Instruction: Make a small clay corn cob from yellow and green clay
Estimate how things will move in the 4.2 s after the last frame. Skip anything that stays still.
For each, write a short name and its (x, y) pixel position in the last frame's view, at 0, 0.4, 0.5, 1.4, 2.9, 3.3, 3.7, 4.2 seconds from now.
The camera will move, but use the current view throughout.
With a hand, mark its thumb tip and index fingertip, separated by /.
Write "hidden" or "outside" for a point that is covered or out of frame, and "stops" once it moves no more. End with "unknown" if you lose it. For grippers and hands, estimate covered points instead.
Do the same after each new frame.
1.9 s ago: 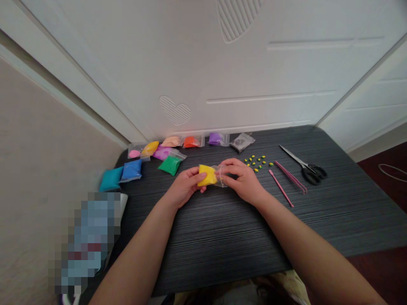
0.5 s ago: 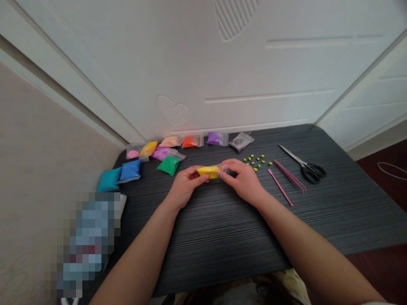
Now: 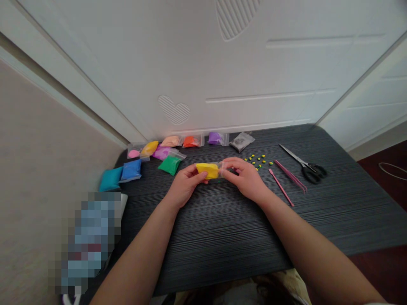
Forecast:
clear bag of bright yellow clay: (210, 170) (203, 164) (203, 164) (193, 157) (208, 169) (202, 164) (191, 157) (191, 157)
left hand: (206, 174)/(208, 168) (199, 167)/(201, 162) (200, 168)/(201, 162) (188, 161)/(188, 158) (204, 172)/(207, 167) (198, 167)/(199, 162) (186, 161)/(186, 158) (187, 161)/(187, 157)
right hand: (224, 171)/(222, 172) (239, 154)/(236, 155) (236, 156)/(234, 157) (224, 176)/(222, 175) (224, 172)/(220, 168) (232, 162)/(229, 163) (226, 171)/(224, 171) (226, 175)/(223, 173)

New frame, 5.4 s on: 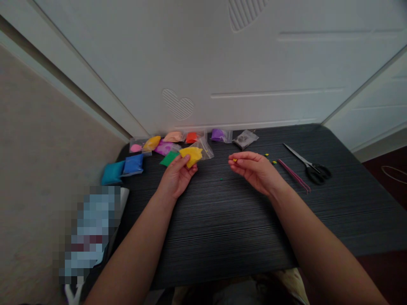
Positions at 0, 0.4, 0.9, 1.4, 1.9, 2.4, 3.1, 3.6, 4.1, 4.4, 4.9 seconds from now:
clear bag of bright yellow clay: (194, 153) (194, 154) (195, 154) (198, 156) (209, 165) (211, 169) (211, 169) (212, 169) (210, 165) (211, 166) (207, 160)
small yellow clay piece: (235, 160) (237, 160) hidden hidden hidden hidden hidden hidden hidden hidden (229, 171)
left hand: (190, 157)/(189, 154) (190, 158)/(189, 154) (190, 157)/(190, 154) (194, 159)/(194, 154) (206, 169)/(207, 162) (209, 175)/(210, 167) (208, 173)/(209, 166) (209, 173)/(211, 165) (207, 170)/(209, 163) (208, 170)/(210, 164) (202, 163)/(203, 156)
right hand: (238, 163)/(235, 157) (238, 164)/(240, 155) (237, 158)/(235, 157) (228, 174)/(225, 173) (227, 166)/(223, 162) (228, 166)/(228, 159) (228, 167)/(224, 168) (228, 167)/(224, 165) (227, 168)/(223, 168) (227, 167)/(223, 167) (232, 162)/(229, 156)

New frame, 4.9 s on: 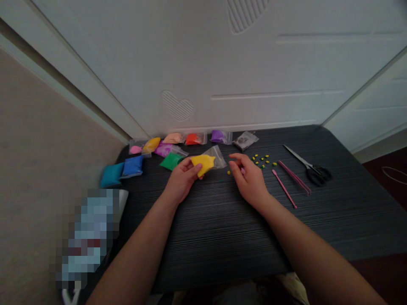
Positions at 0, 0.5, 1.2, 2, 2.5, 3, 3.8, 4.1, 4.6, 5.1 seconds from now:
clear bag of bright yellow clay: (207, 162) (198, 158) (201, 156) stops
left hand: (202, 165)/(203, 158) (198, 164)/(191, 154) (199, 167)/(200, 159) (200, 167)/(198, 158) (199, 167)/(197, 160) (198, 167)/(198, 160) (198, 167)/(198, 160) (199, 167)/(201, 160) (212, 176)/(216, 172) (203, 176)/(208, 165)
right hand: (232, 164)/(229, 157) (229, 174)/(227, 171) (229, 173)/(226, 172) (228, 173)/(227, 172) (223, 171)/(234, 177) (225, 172)/(230, 176) (226, 176)/(227, 173) (226, 176)/(225, 172) (227, 172)/(223, 169) (235, 167)/(229, 160)

